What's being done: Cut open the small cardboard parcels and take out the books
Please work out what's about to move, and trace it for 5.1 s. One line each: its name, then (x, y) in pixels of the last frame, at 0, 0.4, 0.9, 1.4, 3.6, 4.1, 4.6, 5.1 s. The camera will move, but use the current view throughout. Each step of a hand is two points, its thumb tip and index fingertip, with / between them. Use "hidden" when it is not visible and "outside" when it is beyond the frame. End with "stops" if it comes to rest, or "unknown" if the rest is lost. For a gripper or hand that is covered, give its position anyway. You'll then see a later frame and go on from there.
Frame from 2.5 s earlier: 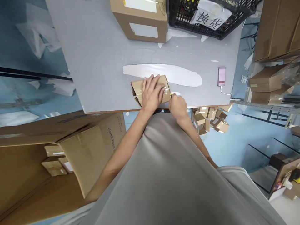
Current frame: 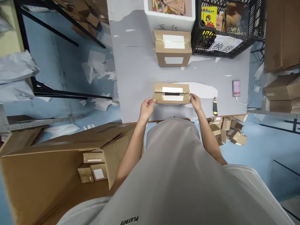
small cardboard parcel with clear tape: (172, 94) (166, 97) (171, 94) (184, 94) (176, 90) stops
pink book with rainbow cover picture: hidden (171, 95) (171, 95) (171, 95) (168, 92) (169, 91) (161, 94) (164, 93)
left hand: (156, 99)/(155, 100) (160, 104)/(157, 103) (164, 108)/(160, 100) (170, 103)/(167, 99) (169, 99)/(168, 92) (164, 94)/(165, 92) (159, 93)/(157, 91) (163, 92)/(161, 90)
right hand: (190, 94)/(188, 93) (182, 91)/(186, 83) (176, 91)/(177, 79) (187, 94)/(184, 86) (166, 93)/(163, 94) (176, 88)/(177, 79) (177, 93)/(176, 90) (174, 90)/(177, 94)

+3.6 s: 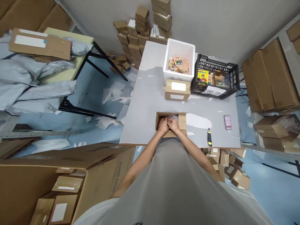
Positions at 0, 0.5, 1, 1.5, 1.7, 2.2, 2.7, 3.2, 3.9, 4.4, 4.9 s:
pink book with rainbow cover picture: (169, 120) (170, 119) (163, 122) (165, 121) (174, 123) (180, 119) (176, 121) (176, 118) (176, 122) (178, 114) (178, 120)
left hand: (169, 125)/(169, 120) (165, 122)/(167, 120) (162, 120)/(160, 119) (165, 120)/(164, 119) (168, 122)/(170, 121) (167, 116)/(169, 117) (171, 123)/(168, 123) (178, 127)/(180, 126) (171, 123)/(170, 126) (177, 125)/(175, 124) (171, 121)/(170, 121)
right hand: (167, 121)/(164, 121) (176, 118)/(178, 111) (176, 121)/(175, 119) (174, 119)/(176, 122) (181, 116)/(179, 118) (183, 122)/(183, 118) (182, 122)/(184, 117) (179, 122)/(177, 121) (182, 121)/(179, 118) (171, 125)/(174, 118) (182, 121)/(178, 120)

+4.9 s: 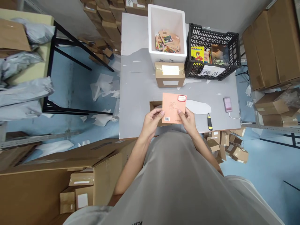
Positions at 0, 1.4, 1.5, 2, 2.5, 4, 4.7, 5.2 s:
pink book with rainbow cover picture: (173, 109) (174, 113) (173, 113) (171, 111) (168, 112) (160, 110) (160, 114) (140, 118)
left hand: (165, 110)/(165, 110) (163, 111)/(163, 111) (163, 112)/(162, 114) (162, 113)/(164, 108) (157, 108)/(162, 113) (163, 108)/(167, 110) (149, 116)/(154, 116) (132, 117)/(140, 113)
right hand: (177, 109)/(174, 109) (179, 111)/(178, 110) (179, 111)/(178, 112) (182, 110)/(180, 108) (182, 108)/(177, 112) (161, 120)/(159, 118) (169, 112)/(172, 108) (157, 117)/(159, 112)

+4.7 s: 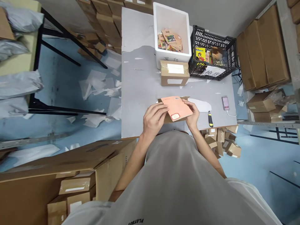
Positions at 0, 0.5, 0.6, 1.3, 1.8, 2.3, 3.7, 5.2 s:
small cardboard parcel with clear tape: (174, 110) (174, 110) (174, 110) (174, 110) (174, 110) (174, 110) (174, 110) (206, 144)
pink book with rainbow cover picture: (177, 108) (171, 110) (171, 110) (171, 104) (173, 105) (161, 106) (166, 30) (166, 30)
left hand: (165, 111)/(170, 111) (150, 111)/(154, 108) (149, 110)/(151, 107) (157, 124)/(160, 117) (152, 120)/(153, 113) (162, 111)/(166, 112) (154, 48)/(142, 27) (193, 142)/(190, 138)
right hand: (182, 107)/(184, 104) (174, 111)/(172, 107) (171, 112)/(169, 110) unknown

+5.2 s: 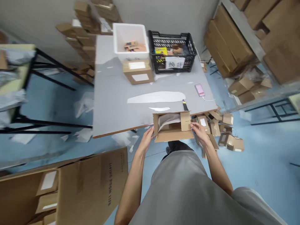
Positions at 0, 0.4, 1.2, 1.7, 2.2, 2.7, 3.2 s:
small cardboard parcel with clear tape: (172, 126) (199, 135) (240, 127) hidden hidden hidden hidden
left hand: (154, 126)/(157, 126) (186, 132)/(185, 133) (232, 131)/(230, 134) (205, 128)/(201, 128) (142, 166)/(143, 163) (64, 219)/(78, 208) outside
right hand: (190, 124)/(189, 124) (213, 134)/(212, 135) (255, 116)/(249, 120) (214, 110)/(210, 112) (149, 141)/(149, 136) (97, 165)/(92, 161) (15, 192)/(16, 190)

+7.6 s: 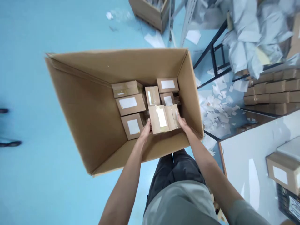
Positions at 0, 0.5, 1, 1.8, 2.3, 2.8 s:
cardboard parcel with white labels and yellowish tape: (158, 119) (190, 121) (252, 152) (257, 163) (253, 163) (253, 163)
flatter cardboard parcel with shiny tape: (173, 117) (232, 132) (264, 169) (272, 180) (262, 181) (262, 181)
left hand: (149, 119)/(155, 123) (174, 123)/(172, 111) unknown
right hand: (177, 112)/(176, 117) (239, 141)/(226, 123) (268, 175)/(257, 165) (258, 161)/(255, 153) (191, 136)/(190, 127) (165, 117)/(174, 109)

